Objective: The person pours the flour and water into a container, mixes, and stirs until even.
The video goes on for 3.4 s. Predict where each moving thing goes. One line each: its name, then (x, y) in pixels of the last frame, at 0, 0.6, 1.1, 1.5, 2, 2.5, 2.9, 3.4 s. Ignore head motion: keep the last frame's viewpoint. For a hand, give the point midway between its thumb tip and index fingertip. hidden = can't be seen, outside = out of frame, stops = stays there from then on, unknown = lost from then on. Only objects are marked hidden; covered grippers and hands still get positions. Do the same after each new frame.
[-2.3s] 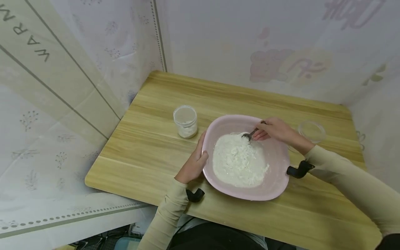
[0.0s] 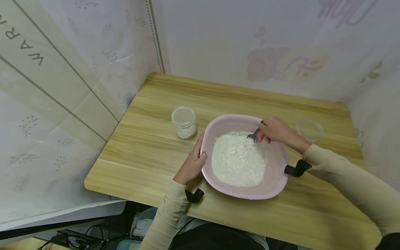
metal spoon: (256, 133) (234, 130) (234, 132) (255, 135) (257, 134) (235, 130) (220, 149) (241, 172)
right hand: (255, 131) (232, 129) (236, 134) (256, 134) (258, 135) (236, 131) (219, 151) (242, 169)

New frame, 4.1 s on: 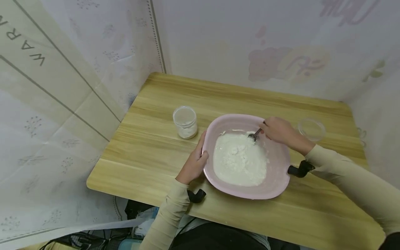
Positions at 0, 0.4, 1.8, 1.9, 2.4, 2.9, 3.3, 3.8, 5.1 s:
metal spoon: (257, 133) (242, 130) (261, 146) (260, 141) (253, 132) (227, 137) (234, 133) (263, 140) (266, 146)
right hand: (258, 131) (245, 129) (261, 143) (260, 138) (253, 130) (228, 140) (236, 135) (261, 137) (261, 141)

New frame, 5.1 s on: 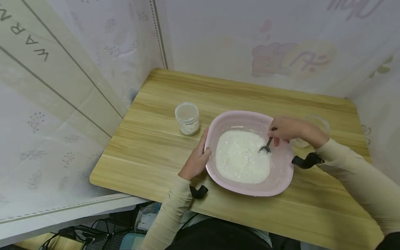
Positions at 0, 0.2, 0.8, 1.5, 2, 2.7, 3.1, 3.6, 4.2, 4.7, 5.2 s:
metal spoon: (269, 144) (255, 159) (251, 129) (228, 140) (251, 166) (259, 132) (261, 131) (253, 128) (228, 131) (242, 128) (261, 131)
right hand: (263, 138) (249, 151) (249, 125) (224, 136) (250, 160) (256, 127) (258, 127) (250, 123) (224, 130) (244, 129) (260, 130)

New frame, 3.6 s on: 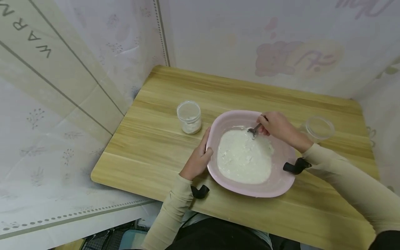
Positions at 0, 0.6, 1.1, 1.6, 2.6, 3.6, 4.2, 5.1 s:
metal spoon: (256, 128) (231, 131) (245, 128) (265, 131) (232, 128) (260, 153) (266, 136) (234, 152)
right hand: (254, 122) (228, 130) (248, 128) (263, 130) (228, 126) (262, 150) (266, 135) (238, 149)

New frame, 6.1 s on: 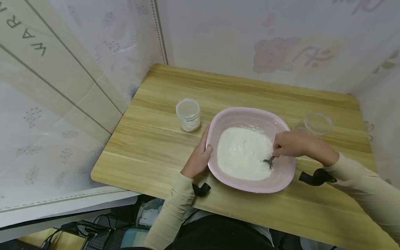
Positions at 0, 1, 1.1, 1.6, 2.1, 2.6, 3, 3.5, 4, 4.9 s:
metal spoon: (271, 160) (256, 130) (251, 134) (251, 167) (272, 139) (248, 127) (230, 143) (254, 169) (268, 136) (255, 168)
right hand: (270, 155) (256, 131) (251, 135) (253, 166) (273, 138) (252, 128) (229, 145) (257, 167) (269, 132) (256, 166)

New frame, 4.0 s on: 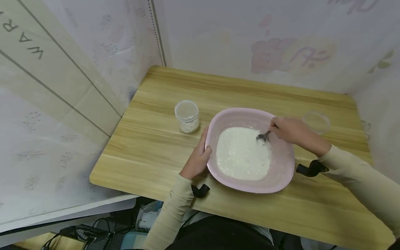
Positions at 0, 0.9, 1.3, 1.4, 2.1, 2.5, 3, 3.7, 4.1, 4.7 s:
metal spoon: (266, 135) (255, 166) (268, 137) (265, 133) (240, 127) (264, 133) (263, 133) (236, 129) (229, 146) (271, 158)
right hand: (267, 131) (256, 165) (270, 138) (267, 135) (244, 129) (269, 130) (265, 130) (239, 132) (229, 148) (273, 151)

